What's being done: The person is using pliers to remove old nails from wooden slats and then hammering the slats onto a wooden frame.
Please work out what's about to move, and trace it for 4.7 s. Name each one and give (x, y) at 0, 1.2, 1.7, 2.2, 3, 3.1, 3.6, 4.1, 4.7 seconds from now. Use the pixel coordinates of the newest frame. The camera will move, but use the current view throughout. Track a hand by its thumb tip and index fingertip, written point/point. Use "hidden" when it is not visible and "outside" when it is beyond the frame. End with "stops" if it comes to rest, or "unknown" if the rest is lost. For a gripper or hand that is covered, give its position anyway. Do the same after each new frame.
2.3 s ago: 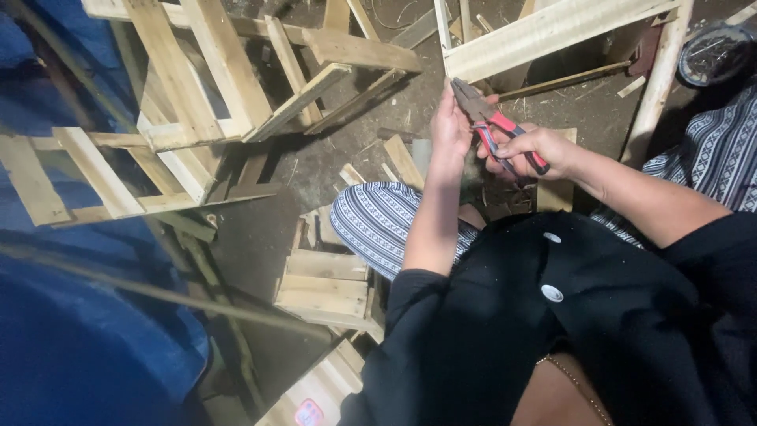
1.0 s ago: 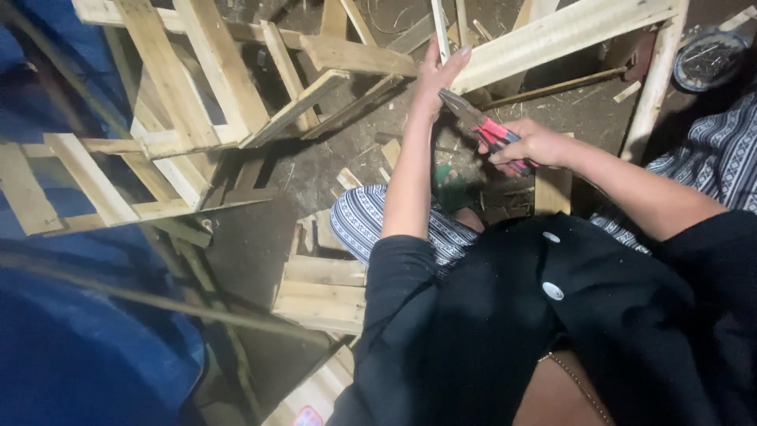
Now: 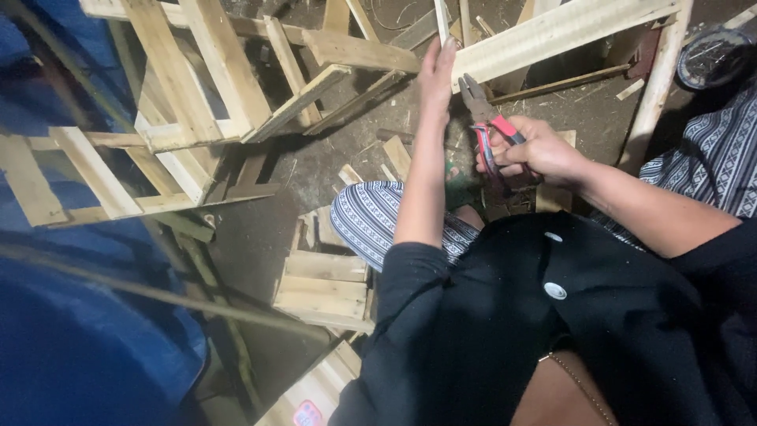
red-handled pliers: (487, 121) (483, 125) (484, 125) (489, 129) (492, 128) (494, 127) (483, 145) (483, 134) (482, 135)
left hand: (451, 48)/(438, 41) (456, 106)/(465, 116) (465, 58)/(435, 26) (469, 59)/(439, 26) (469, 59)/(441, 27) (468, 57)/(440, 26) (467, 55)/(439, 27) (458, 55)/(439, 30) (461, 63)/(438, 32)
right hand: (503, 161)/(497, 143) (497, 145)/(482, 143) (488, 154)/(474, 155) (495, 159)/(481, 156) (498, 156)/(491, 151) (501, 149)/(497, 147) (493, 172)/(498, 172) (488, 156)/(469, 153) (486, 148)/(465, 155)

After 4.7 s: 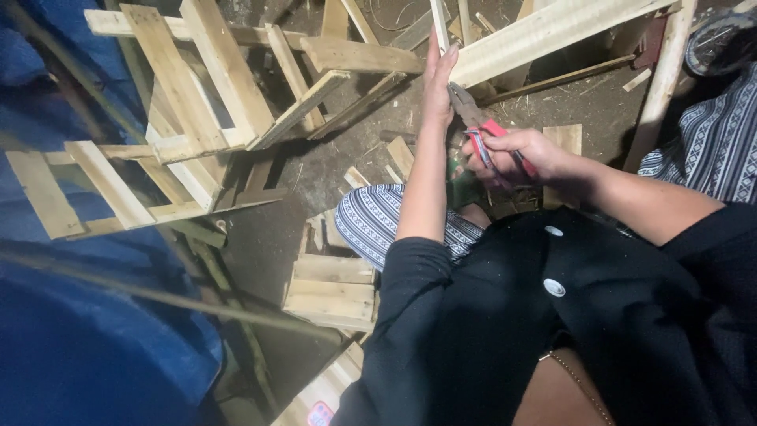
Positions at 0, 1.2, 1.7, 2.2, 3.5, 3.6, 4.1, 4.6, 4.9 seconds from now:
right hand: (485, 140)/(465, 148) (498, 148)/(493, 142) (498, 148)/(492, 147) (492, 138)/(478, 151) (479, 155)/(480, 159) (479, 147)/(474, 157) (482, 153)/(480, 156) (493, 129)/(471, 145) (484, 136)/(463, 148)

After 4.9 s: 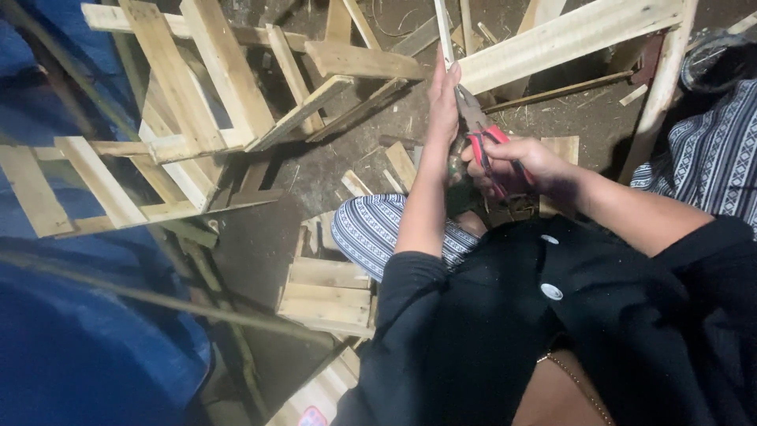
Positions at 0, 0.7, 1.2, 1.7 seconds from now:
right hand: (487, 144)/(466, 155) (495, 148)/(497, 150) (485, 137)/(469, 154) (483, 160)/(487, 162)

